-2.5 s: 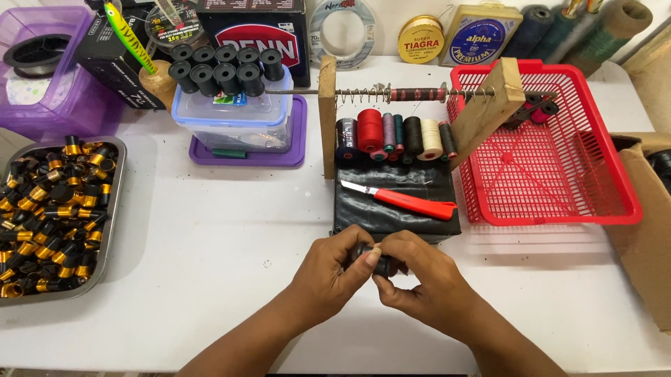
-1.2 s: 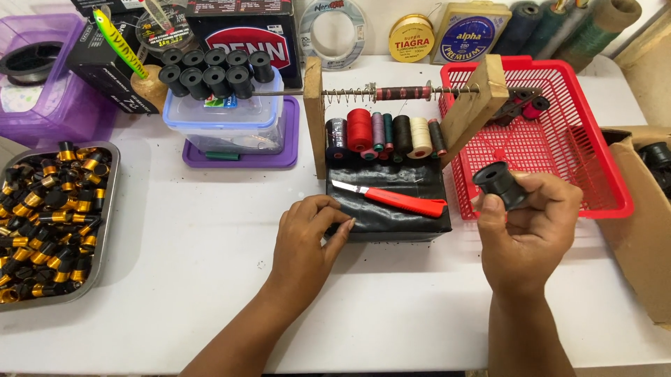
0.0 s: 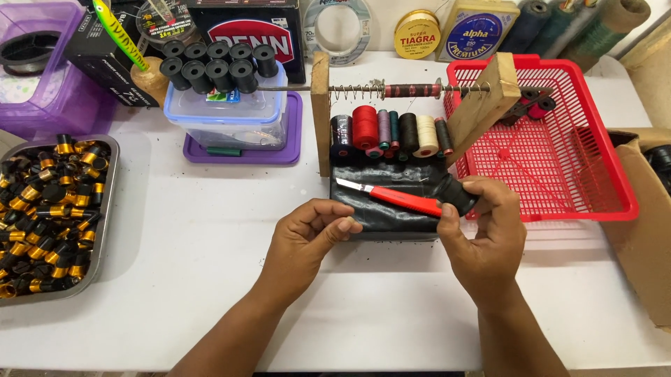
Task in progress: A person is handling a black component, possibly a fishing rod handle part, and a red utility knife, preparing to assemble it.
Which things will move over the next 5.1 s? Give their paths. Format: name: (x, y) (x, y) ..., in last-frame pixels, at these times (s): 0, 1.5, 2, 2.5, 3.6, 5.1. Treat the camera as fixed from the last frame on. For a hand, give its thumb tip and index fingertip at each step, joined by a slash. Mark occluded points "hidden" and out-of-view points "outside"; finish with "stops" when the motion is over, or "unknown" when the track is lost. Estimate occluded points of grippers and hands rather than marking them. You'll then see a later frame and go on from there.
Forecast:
black spool-shaped rod handle part: (456, 195) hidden (351, 252) (364, 247) (365, 244) (376, 241)
left hand: (352, 222)/(356, 212) (360, 239)/(362, 234) (347, 222)/(348, 217) (351, 229)/(353, 224) (349, 224)/(367, 210) (386, 254)/(378, 228)
right hand: (449, 206)/(471, 190) (353, 265)/(346, 251) (358, 264)/(353, 264) (358, 263)/(352, 234) (375, 246)/(371, 248) (385, 234)/(379, 232)

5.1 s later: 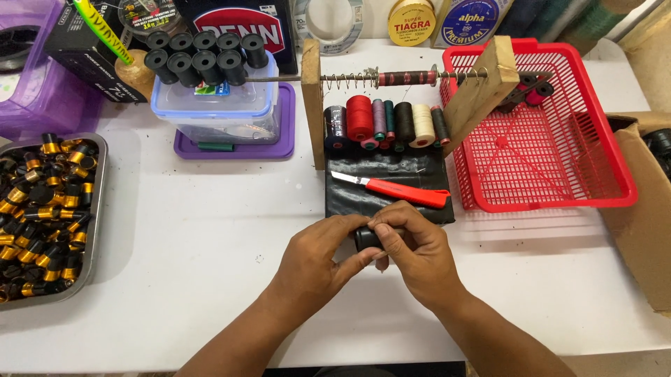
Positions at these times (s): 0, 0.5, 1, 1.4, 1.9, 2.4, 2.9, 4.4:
black spool-shaped rod handle part: (369, 239) (368, 244) (366, 244) (369, 239) (376, 243) (382, 253) (376, 245) (372, 245)
left hand: (380, 252)/(370, 225) (379, 256)/(371, 232) (379, 257)/(369, 240) (379, 252)/(371, 225) (385, 261)/(370, 223) (389, 264)/(384, 233) (378, 258)/(368, 238) (371, 251)/(362, 225)
right hand: (378, 231)/(371, 228) (378, 234)/(373, 236) (379, 235)/(374, 239) (384, 226)/(374, 227) (384, 223)/(371, 222) (384, 221)/(371, 220) (392, 223)/(369, 209) (376, 259)/(372, 233)

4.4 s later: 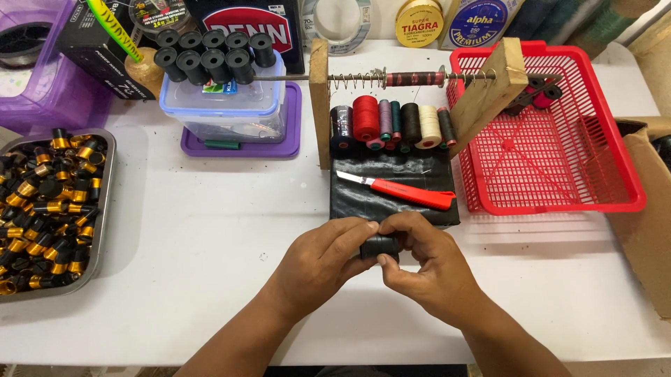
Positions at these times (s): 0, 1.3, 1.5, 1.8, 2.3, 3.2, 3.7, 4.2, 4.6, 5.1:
black spool-shaped rod handle part: (380, 248) (385, 243) (373, 259) (371, 273) (405, 237) (370, 273) (399, 243) (402, 220) (382, 227) (404, 281)
left hand: (379, 254)/(371, 227) (375, 250)/(370, 253) (368, 244)/(364, 244) (365, 241)/(365, 244) (392, 271)/(386, 264) (362, 245)/(358, 248) (382, 256)/(393, 234) (380, 245)/(394, 239) (379, 240)/(384, 232) (409, 279)/(402, 275)
right hand: (384, 262)/(380, 235) (384, 257)/(384, 234) (376, 275)/(374, 250) (374, 291)/(380, 265) (404, 257)/(421, 229) (371, 291)/(379, 266) (398, 262)/(418, 236) (405, 232)/(413, 216) (377, 246)/(395, 234) (410, 307)/(388, 256)

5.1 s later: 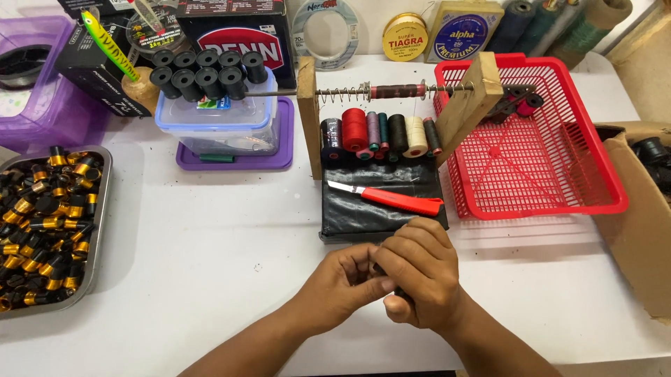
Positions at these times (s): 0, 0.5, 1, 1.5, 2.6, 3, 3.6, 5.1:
black spool-shaped rod handle part: (390, 281) (385, 270) (381, 260) (376, 252) (393, 225) (400, 211) (391, 214) (364, 257)
left hand: (396, 280)/(390, 277) (401, 301)/(386, 302) (403, 307)/(384, 305) (378, 267)/(379, 247) (373, 256)/(371, 260) (372, 256)/(376, 258) (371, 263)/(372, 263) (338, 237)/(339, 234)
right hand: (392, 302)/(374, 257) (394, 328)/(387, 283) (395, 316)/(388, 290) (401, 311)/(395, 231) (395, 247)/(410, 217) (406, 231)/(415, 202) (396, 234)/(395, 206) (364, 272)/(358, 251)

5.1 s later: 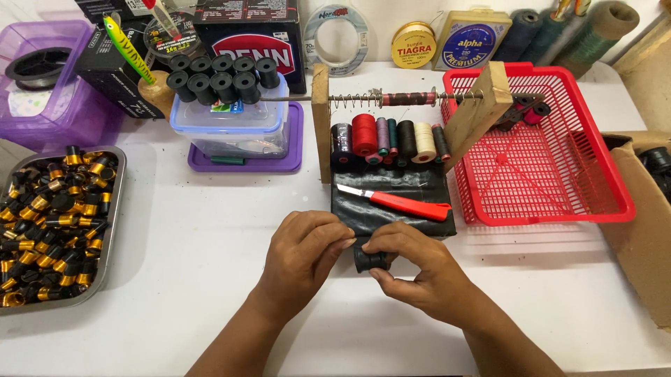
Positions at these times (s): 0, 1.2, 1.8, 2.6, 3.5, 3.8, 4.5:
black spool-shaped rod handle part: (371, 258) (424, 231) (431, 207) (386, 241) (382, 266) (444, 260) (466, 206)
left hand: (346, 237)/(347, 235) (360, 238)/(365, 228) (374, 252)/(373, 250) (344, 242)/(341, 240) (340, 235)/(336, 229) (364, 249)/(367, 221) (380, 266)/(381, 251)
right hand: (371, 273)/(365, 252) (434, 242)/(434, 217) (440, 215)/(441, 199) (390, 243)/(385, 229) (393, 266)/(375, 248) (472, 254)/(435, 239) (500, 205)/(477, 193)

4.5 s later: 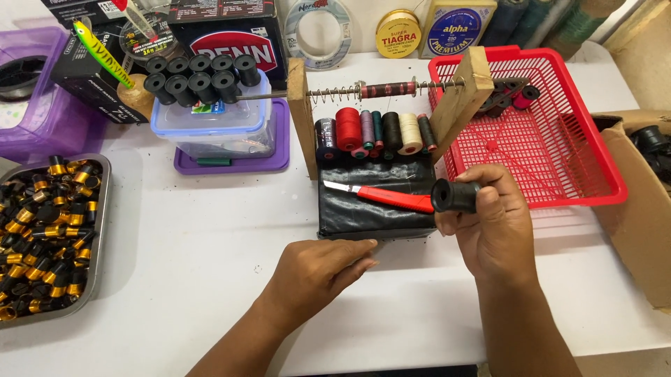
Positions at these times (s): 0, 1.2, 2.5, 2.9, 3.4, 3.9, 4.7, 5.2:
black spool-shaped rod handle part: (455, 196) (402, 204) (380, 256) (460, 235) (455, 190) (431, 192) (376, 233) (377, 240)
left hand: (372, 261)/(371, 245) (354, 265)/(350, 266) (322, 225)/(321, 221) (360, 263)/(355, 229) (378, 276)/(369, 277) (368, 276)/(363, 279) (315, 242)/(312, 242) (308, 233)/(304, 233)
right hand: (488, 193)/(466, 182) (409, 210)/(411, 193) (392, 257)/(378, 236) (489, 233)/(463, 213) (479, 185)/(467, 181) (443, 191)/(444, 185) (380, 240)/(377, 220) (380, 246)/(376, 226)

